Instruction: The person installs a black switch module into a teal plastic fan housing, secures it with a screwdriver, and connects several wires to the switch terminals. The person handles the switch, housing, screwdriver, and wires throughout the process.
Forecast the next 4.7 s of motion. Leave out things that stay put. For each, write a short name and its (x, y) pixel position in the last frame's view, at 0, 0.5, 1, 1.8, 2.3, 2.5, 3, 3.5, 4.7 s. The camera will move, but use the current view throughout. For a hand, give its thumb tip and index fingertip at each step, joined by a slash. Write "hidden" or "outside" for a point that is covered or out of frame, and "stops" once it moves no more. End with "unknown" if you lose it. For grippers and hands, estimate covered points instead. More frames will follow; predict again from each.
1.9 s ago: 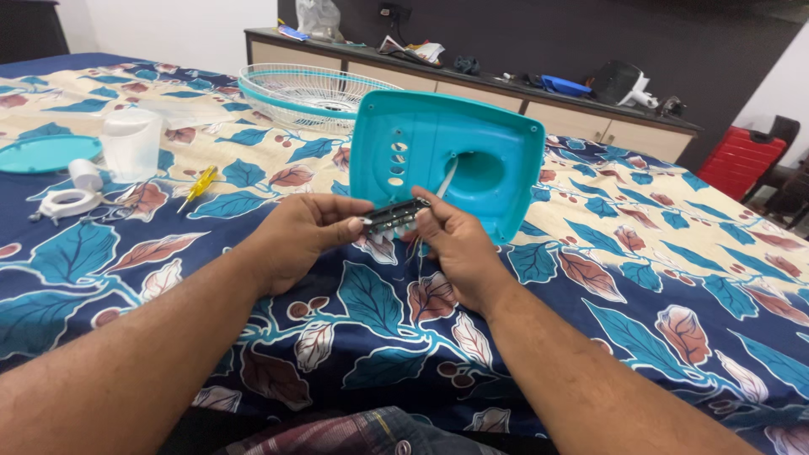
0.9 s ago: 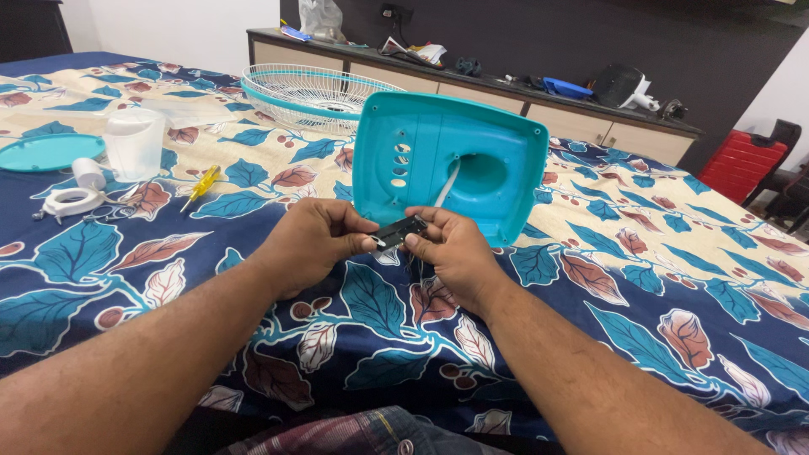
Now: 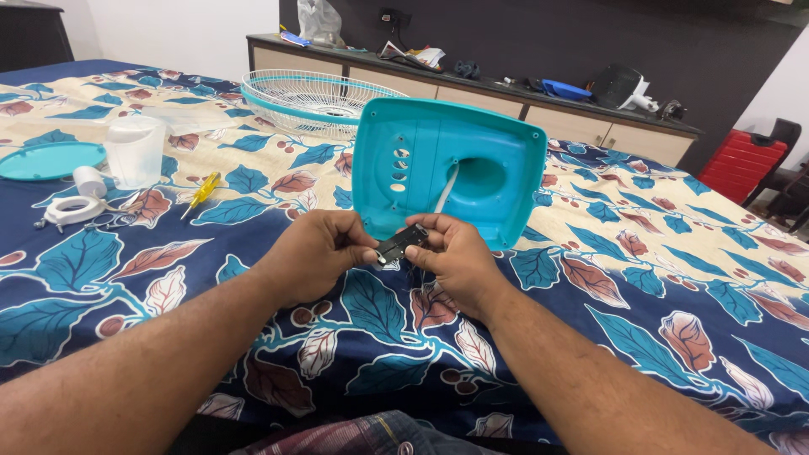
black switch module with white buttons: (401, 244) (401, 244) (402, 238) (401, 238) (391, 232) (385, 230) (386, 230) (377, 229) (374, 236)
left hand: (375, 258)/(369, 255) (371, 261)/(369, 258) (371, 255)/(381, 247) (371, 252)/(377, 243) (371, 246)/(378, 232) (364, 238)/(375, 223) (365, 235)/(372, 216) (356, 225)/(368, 212) (356, 224)/(368, 219)
right hand: (407, 251)/(405, 225) (409, 252)/(409, 225) (412, 245)/(414, 216) (409, 249)/(415, 222) (409, 249)/(408, 226) (426, 247)/(407, 224) (418, 245)/(407, 225) (414, 250)/(400, 228) (405, 253)/(397, 242)

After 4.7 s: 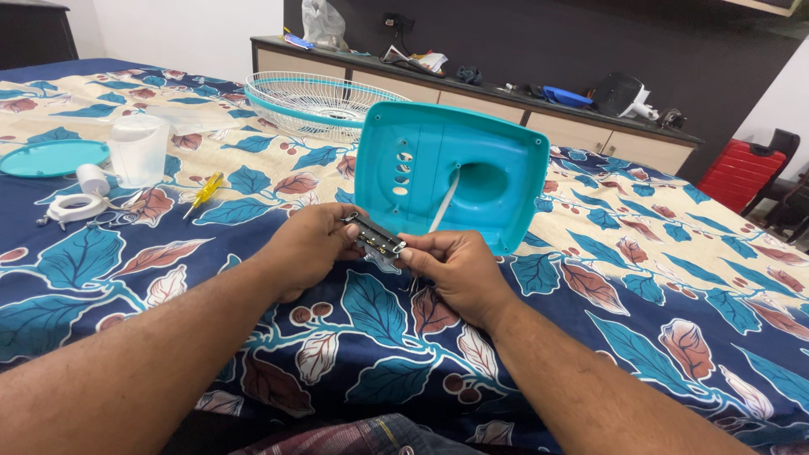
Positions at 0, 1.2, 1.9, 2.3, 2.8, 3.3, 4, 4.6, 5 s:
black switch module with white buttons: (375, 238) (388, 233) (384, 244) (377, 256) (378, 260) (377, 260) (393, 230) (395, 244) (396, 248)
left hand: (358, 225)/(370, 221) (369, 235)/(369, 223) (383, 260)/(383, 236) (386, 280)/(385, 251) (383, 283)/(382, 254) (386, 277)/(381, 254) (371, 241)/(379, 233) (369, 237)/(378, 249) (370, 246)/(376, 254)
right hand: (406, 255)/(398, 244) (407, 248)/(409, 229) (409, 249)/(409, 225) (397, 257)/(391, 247) (391, 261)/(390, 252) (392, 259)/(391, 251) (425, 228)/(416, 207) (403, 251)/(408, 229) (402, 256)/(407, 239)

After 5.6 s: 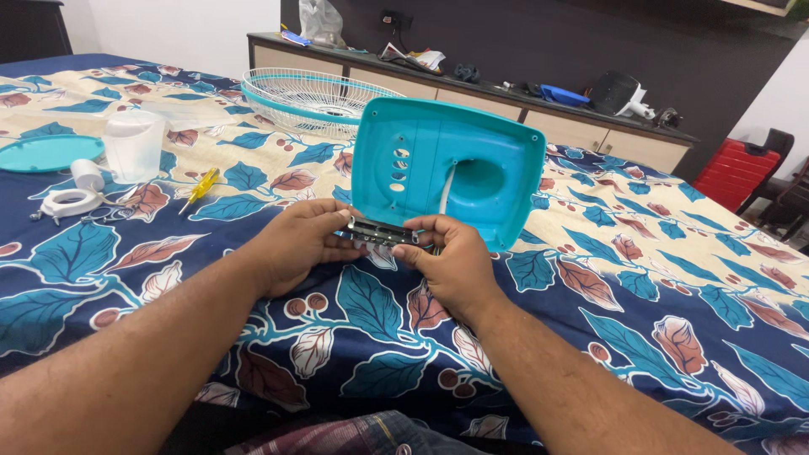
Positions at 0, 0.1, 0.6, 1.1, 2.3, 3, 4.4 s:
black switch module with white buttons: (382, 234) (380, 233) (380, 251) (388, 253) (389, 222) (372, 220) (387, 222)
left hand: (347, 212)/(361, 224) (346, 208)/(361, 220) (350, 239)/(353, 233) (357, 243)/(356, 240) (359, 220)/(363, 200) (343, 198)/(345, 197) (355, 215)/(359, 202)
right hand: (393, 250)/(401, 228) (392, 255)/(406, 232) (404, 260)/(403, 250) (407, 266)/(408, 254) (412, 239)/(422, 215) (394, 249)/(407, 248) (423, 227)/(418, 215)

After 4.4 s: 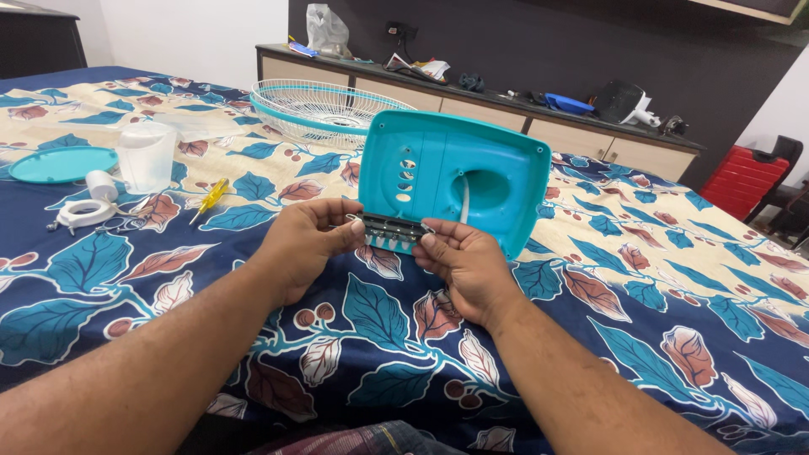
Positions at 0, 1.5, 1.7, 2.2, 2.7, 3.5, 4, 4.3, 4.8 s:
black switch module with white buttons: (392, 233) (392, 234) (392, 235) (385, 240) (402, 254) (348, 211) (228, 210) (228, 227) (229, 226)
left hand: (360, 226)/(364, 212) (357, 227)/(358, 220) (355, 226)/(356, 219) (365, 227)/(368, 211) (383, 255)/(395, 242) (325, 204)/(332, 208) (180, 229)/(177, 224) (106, 193)/(102, 185) (60, 224)/(40, 211)
right hand: (428, 237)/(423, 225) (431, 235)/(425, 230) (431, 233)/(425, 229) (413, 248)/(408, 241) (431, 226)/(414, 226) (342, 238)/(359, 217) (229, 234)/(249, 207) (226, 252)/(250, 232) (235, 253)/(253, 227)

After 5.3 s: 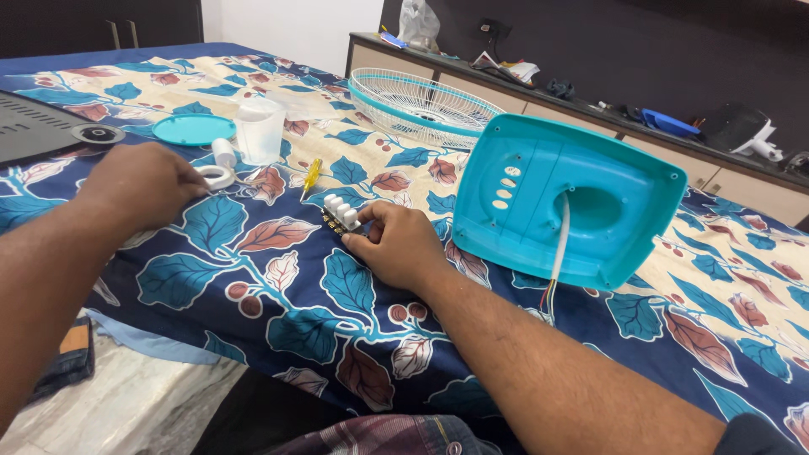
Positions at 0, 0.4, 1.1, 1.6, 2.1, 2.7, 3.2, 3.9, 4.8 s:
black switch module with white buttons: (340, 215) (340, 215) (341, 216) (342, 215) (344, 213) (349, 213) (348, 213) (348, 213) (369, 193)
left hand: (199, 193)/(202, 189) (237, 203)/(241, 196) (239, 193)/(243, 184) (244, 193)/(250, 183) (244, 186)/(256, 184) (252, 186)/(264, 187) (252, 195)/(275, 198) (262, 190)/(270, 195) (326, 163)/(319, 170)
right hand: (348, 242)/(361, 224) (348, 241)/(362, 222) (350, 242)/(364, 224) (352, 241)/(365, 224) (358, 234)/(368, 220) (361, 235)/(372, 222) (360, 235)/(371, 222) (360, 235)/(371, 222) (367, 217)/(384, 213)

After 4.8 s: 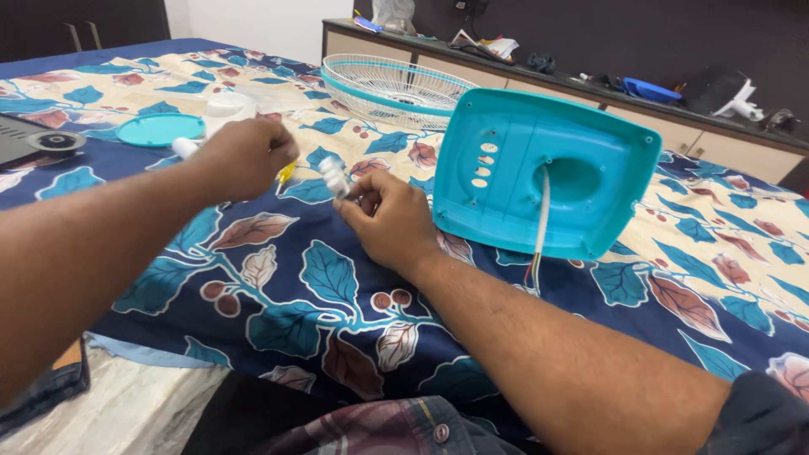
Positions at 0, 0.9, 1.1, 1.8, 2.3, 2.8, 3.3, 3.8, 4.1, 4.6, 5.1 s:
black switch module with white buttons: (338, 179) (460, 202) (458, 203) (463, 202) (471, 202) (501, 171) (490, 169) stops
left hand: (294, 151)/(288, 160) (450, 194)/(456, 201) (458, 202)/(463, 212) (464, 213)/(449, 209) (463, 199)/(476, 188) (508, 166)/(500, 160) (495, 166)/(485, 160) (474, 183)/(456, 159) (468, 192)/(429, 166) (478, 197)/(448, 188) (480, 200)/(447, 191)
right hand: (337, 204)/(355, 199) (442, 231)/(460, 233) (450, 228)/(474, 218) (503, 201)/(491, 213) (503, 212)/(491, 208) (504, 212)/(496, 201) (487, 205)/(478, 214) (483, 200)/(477, 216) (481, 200)/(478, 220) (480, 207)/(475, 220) (478, 209)/(475, 220)

